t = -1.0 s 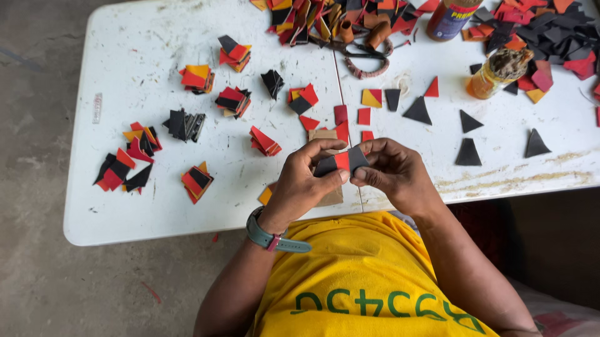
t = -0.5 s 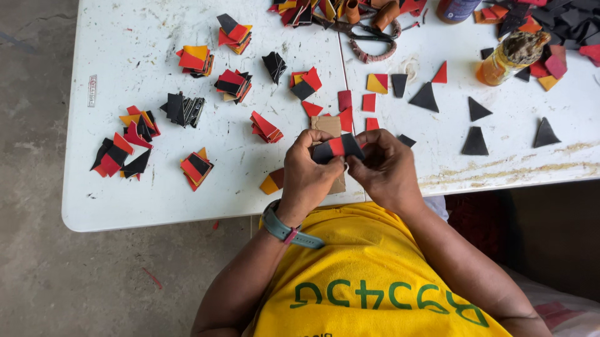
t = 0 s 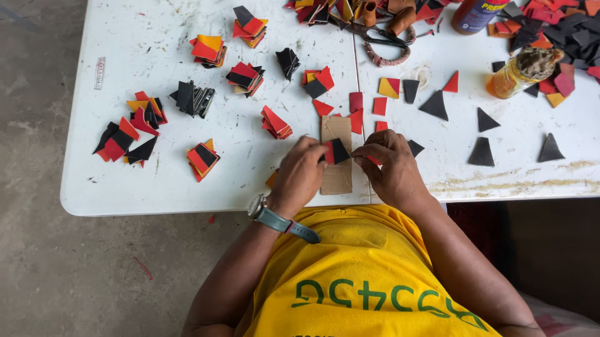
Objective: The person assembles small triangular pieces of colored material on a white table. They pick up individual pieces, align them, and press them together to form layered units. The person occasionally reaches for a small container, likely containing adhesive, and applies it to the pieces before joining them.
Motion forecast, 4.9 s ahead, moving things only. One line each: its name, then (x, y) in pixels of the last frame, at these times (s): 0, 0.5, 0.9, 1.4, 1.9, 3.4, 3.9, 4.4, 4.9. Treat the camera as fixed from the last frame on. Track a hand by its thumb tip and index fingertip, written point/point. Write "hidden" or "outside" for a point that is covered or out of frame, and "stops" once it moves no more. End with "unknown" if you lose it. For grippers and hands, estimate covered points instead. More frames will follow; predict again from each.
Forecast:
black and red striped leather piece: (332, 152) (333, 152) (333, 152) (334, 148) (335, 151) (333, 167) (337, 163) (331, 161) (336, 161)
brown cardboard strip: (337, 156) (337, 156) (337, 156) (337, 156) (340, 156) (337, 171) stops
left hand: (327, 162)/(326, 147) (329, 162)/(327, 159) (329, 163)/(327, 160) (330, 161)/(326, 158) (331, 163)/(329, 159) (327, 179)/(319, 153) (330, 168)/(325, 154) stops
right hand: (360, 163)/(357, 155) (340, 155)/(337, 148) (339, 152)/(337, 143) (339, 150)/(336, 141) (337, 146)/(336, 140) (347, 207)/(345, 194) (355, 186)/(351, 177) (340, 164)/(337, 156) (337, 168)/(334, 159)

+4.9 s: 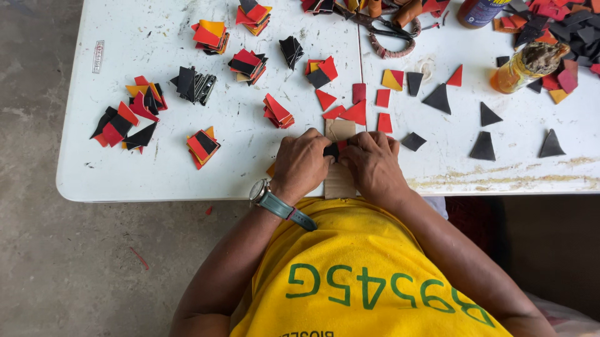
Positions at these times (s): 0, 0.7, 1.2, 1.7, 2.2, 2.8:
black and red striped leather piece: (339, 148) (340, 147) (343, 145) (348, 140) (346, 135) (346, 135)
left hand: (330, 156)/(328, 143) (331, 157)/(326, 142) (330, 153)/(328, 140) (344, 150)/(338, 141) (344, 146)/(336, 133) (348, 143)/(341, 135)
right hand: (340, 156)/(337, 146) (346, 189)/(345, 175) (363, 171)/(381, 136) (363, 154)/(371, 126) (354, 149)/(364, 122) (357, 142)/(367, 118)

